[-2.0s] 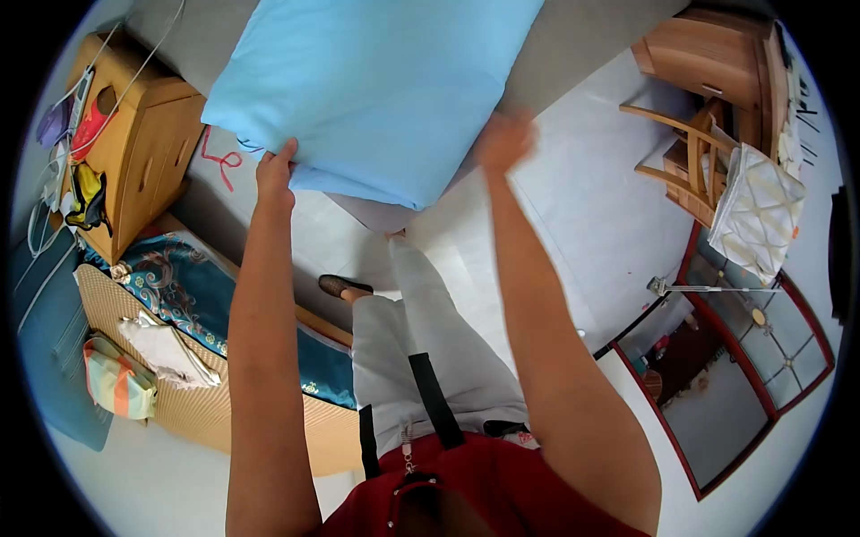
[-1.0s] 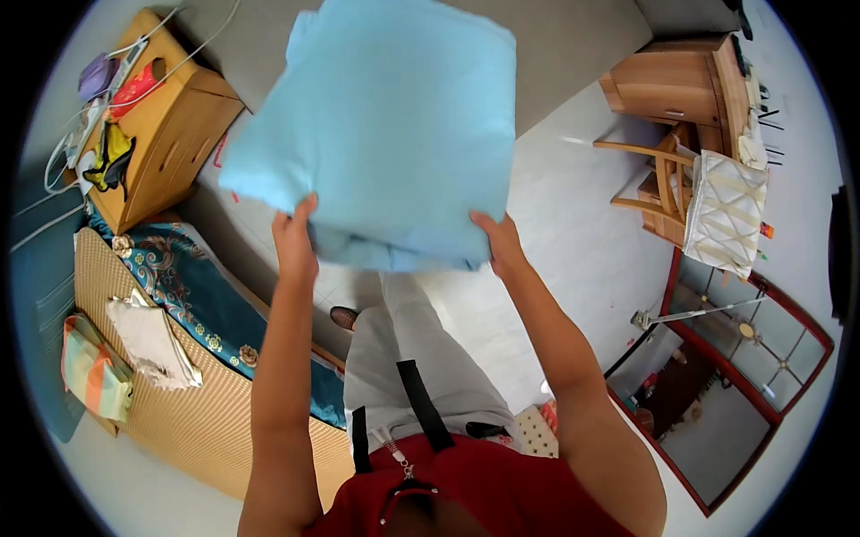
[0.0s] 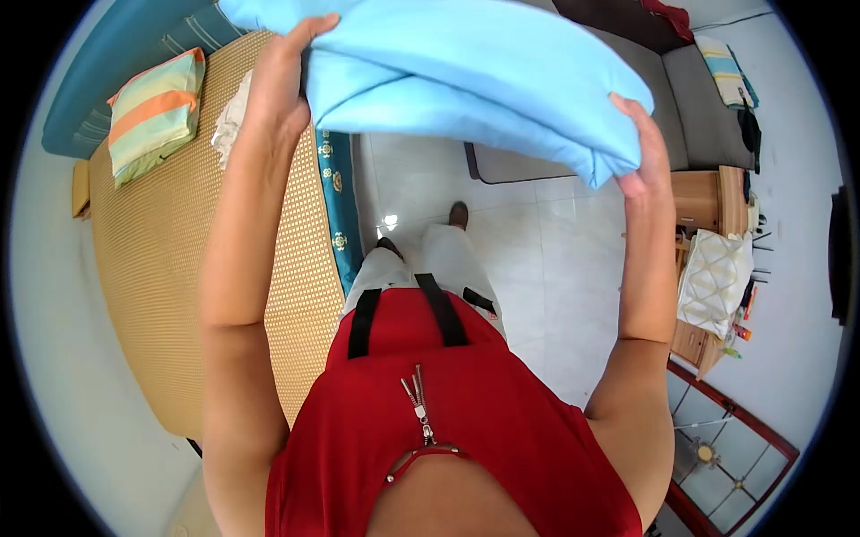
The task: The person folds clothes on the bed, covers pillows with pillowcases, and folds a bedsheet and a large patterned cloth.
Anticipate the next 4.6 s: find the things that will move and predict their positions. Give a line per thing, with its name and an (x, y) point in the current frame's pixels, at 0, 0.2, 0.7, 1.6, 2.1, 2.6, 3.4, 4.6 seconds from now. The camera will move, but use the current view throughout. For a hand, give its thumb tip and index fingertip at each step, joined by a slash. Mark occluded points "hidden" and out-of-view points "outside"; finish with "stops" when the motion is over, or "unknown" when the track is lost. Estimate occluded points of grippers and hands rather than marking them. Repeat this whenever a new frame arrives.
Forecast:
light blue bedsheet: (464, 74) (447, 70) (460, 289) (364, 256) (188, 306) (258, 340) stops
left hand: (338, 24)/(338, 28) (328, 56)/(324, 55) (414, 301)/(408, 301) (259, 344)/(260, 329) (145, 436)/(146, 425) (300, 413)/(305, 410) (281, 391)/(275, 397) (380, 329)/(382, 319)
right hand: (613, 99)/(595, 92) (597, 107)/(582, 99) (536, 279)/(527, 282) (440, 269)/(423, 266) (165, 367)/(166, 343) (330, 361)/(330, 355) (316, 363)/(318, 358) (323, 290)/(320, 280)

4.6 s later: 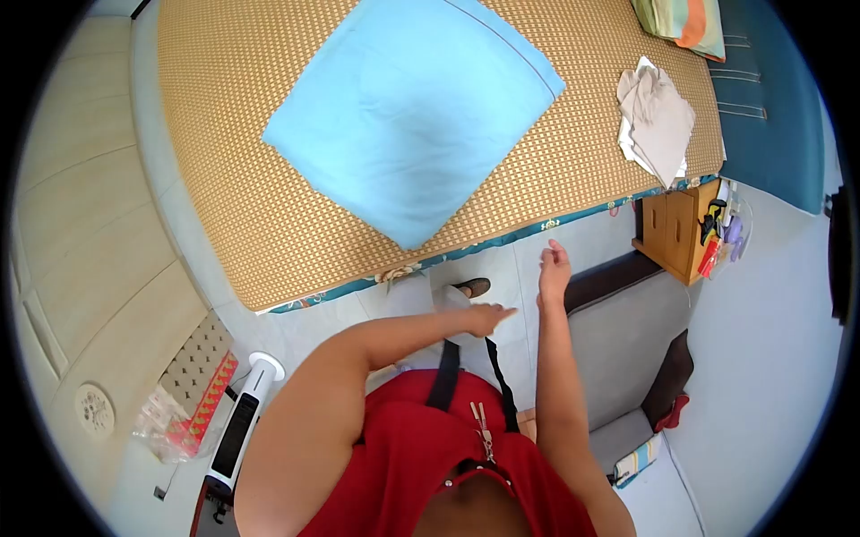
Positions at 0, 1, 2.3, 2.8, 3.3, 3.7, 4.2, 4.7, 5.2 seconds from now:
light blue bedsheet: (411, 114) (411, 110) (492, 250) (695, 209) (604, 79) (299, 123) (299, 123) (309, 139) (323, 191)
left hand: (499, 321)/(506, 316) (306, 134)/(303, 140) (376, 213)/(380, 215) unknown
right hand: (545, 252)/(549, 242) (461, 269)/(465, 256) (623, 400)/(624, 381) (790, 425)/(798, 402) (706, 446)/(725, 394) (469, 296)/(457, 289) (468, 266)/(458, 262) (452, 281)/(441, 277) (483, 339)/(474, 333)

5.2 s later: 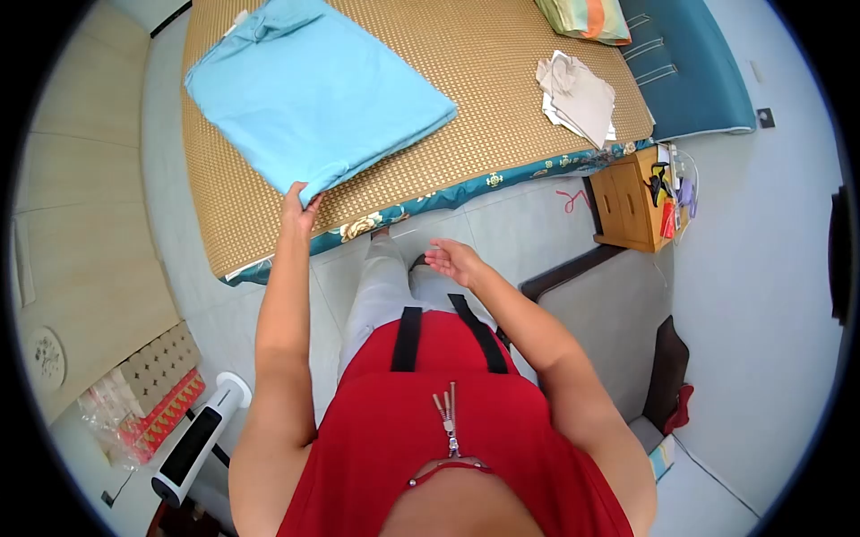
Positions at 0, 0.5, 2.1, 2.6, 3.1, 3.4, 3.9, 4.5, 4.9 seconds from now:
light blue bedsheet: (312, 97) (337, 174) hidden (224, 14) (262, 64) stops
left hand: (304, 184)/(306, 185) (255, 268)/(253, 267) unknown
right hand: (437, 240)/(429, 242) (416, 219)/(397, 222) unknown

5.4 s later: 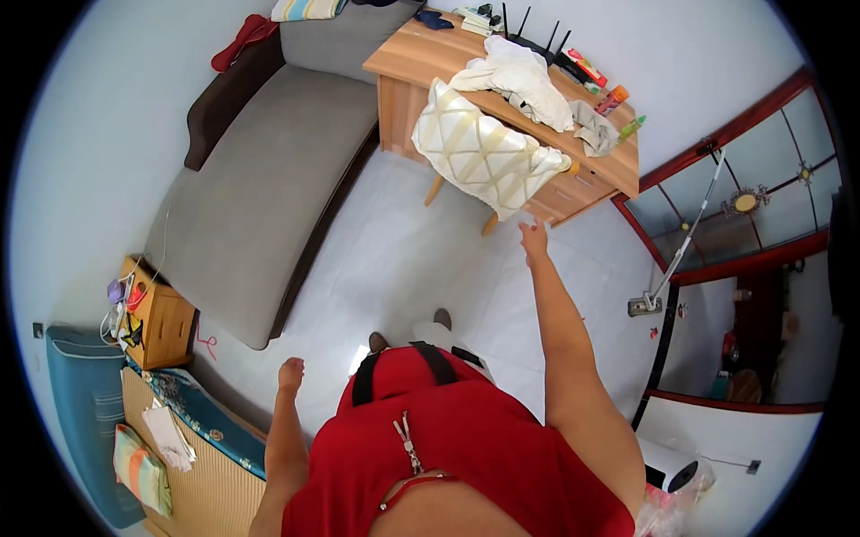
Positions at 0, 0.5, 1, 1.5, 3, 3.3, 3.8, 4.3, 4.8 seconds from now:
cream and gold diamond-patterned cloth: (486, 153) (479, 152) (493, 128) (361, 178) (199, 342) (187, 283) (217, 196) (200, 194) (199, 201)
left hand: (299, 362)/(302, 363) (358, 353)/(360, 356) (346, 329)/(346, 329) (342, 249)/(341, 244) (125, 333)/(126, 311) (104, 287)/(108, 260) (83, 202)/(96, 190) (90, 178)/(100, 173) (118, 160)/(130, 153)
right hand: (519, 224)/(534, 217) (534, 161)/(533, 163) (534, 81)/(530, 83) (402, 151)/(387, 150) (229, 400)/(159, 340) (185, 286)/(149, 284) (200, 71)/(194, 76) (177, 102)/(176, 99) (133, 149)/(130, 143)

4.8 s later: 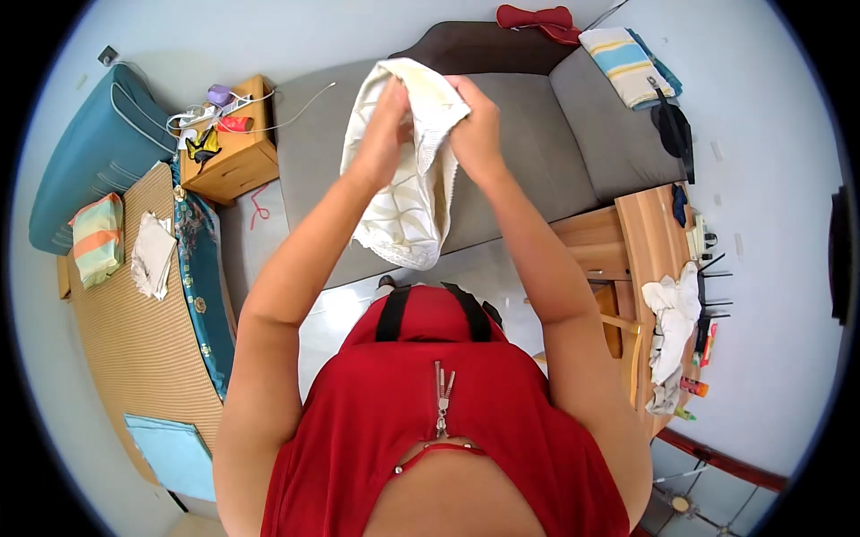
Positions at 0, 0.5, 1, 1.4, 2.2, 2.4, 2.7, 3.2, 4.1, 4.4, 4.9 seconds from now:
cream and gold diamond-patterned cloth: (406, 168) (417, 143) (379, 187) (324, 217) (338, 91) (374, 97) (414, 219) (437, 241) (428, 222) (417, 169) (426, 250)
left hand: (400, 84)/(416, 78) (344, 178)/(344, 173) (236, 150)/(235, 137) (95, 198)/(91, 182) (36, 203)/(31, 200) (143, 222)/(136, 215) (316, 363)/(303, 356) (247, 305)/(248, 303) (208, 215)/(208, 212) (159, 196)/(165, 194) (122, 240)/(117, 236)
right hand: (437, 99)/(440, 81) (439, 42)/(428, 30) (521, 152)/(521, 148) (517, 173)/(516, 171) outside (620, 96)/(621, 90) (575, 262)/(575, 257) (606, 234)/(606, 232) (617, 150)/(611, 148) (654, 148)/(649, 140) (711, 202)/(709, 190)

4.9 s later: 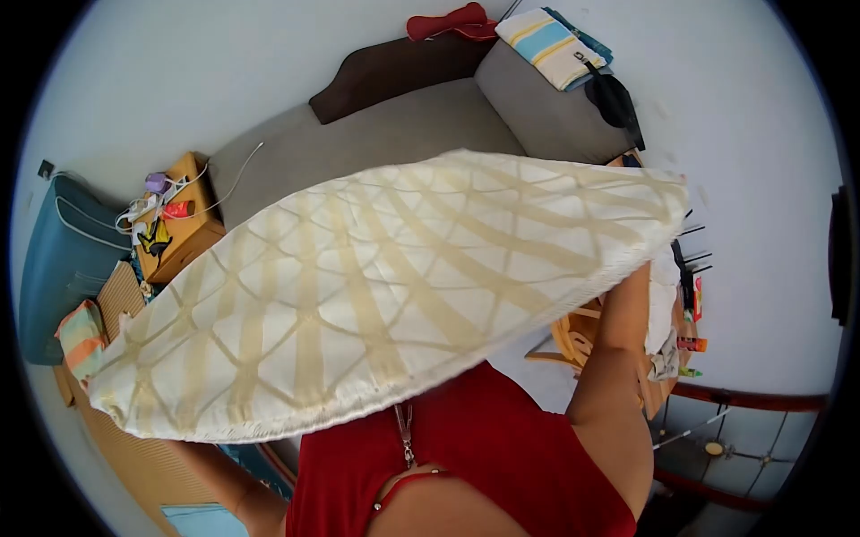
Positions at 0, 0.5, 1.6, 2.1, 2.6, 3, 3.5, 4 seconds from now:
cream and gold diamond-patterned cloth: (390, 295) (380, 312) (375, 230) (375, 230) (375, 230) (391, 234) (388, 245) (378, 243)
left hand: (112, 386)/(105, 380) (83, 361)/(65, 365) (314, 231)/(303, 223) (356, 234)/(351, 230) (368, 208)/(362, 203) (402, 156)/(397, 143) (404, 143)/(397, 129) (323, 130)/(317, 122)
right hand: (670, 195)/(666, 180) (673, 130)/(673, 125) (467, 187)/(464, 183) (488, 240)/(487, 237) (499, 217)/(498, 213) (511, 206)/(513, 198) (505, 213)/(510, 211) (512, 209)/(517, 211)

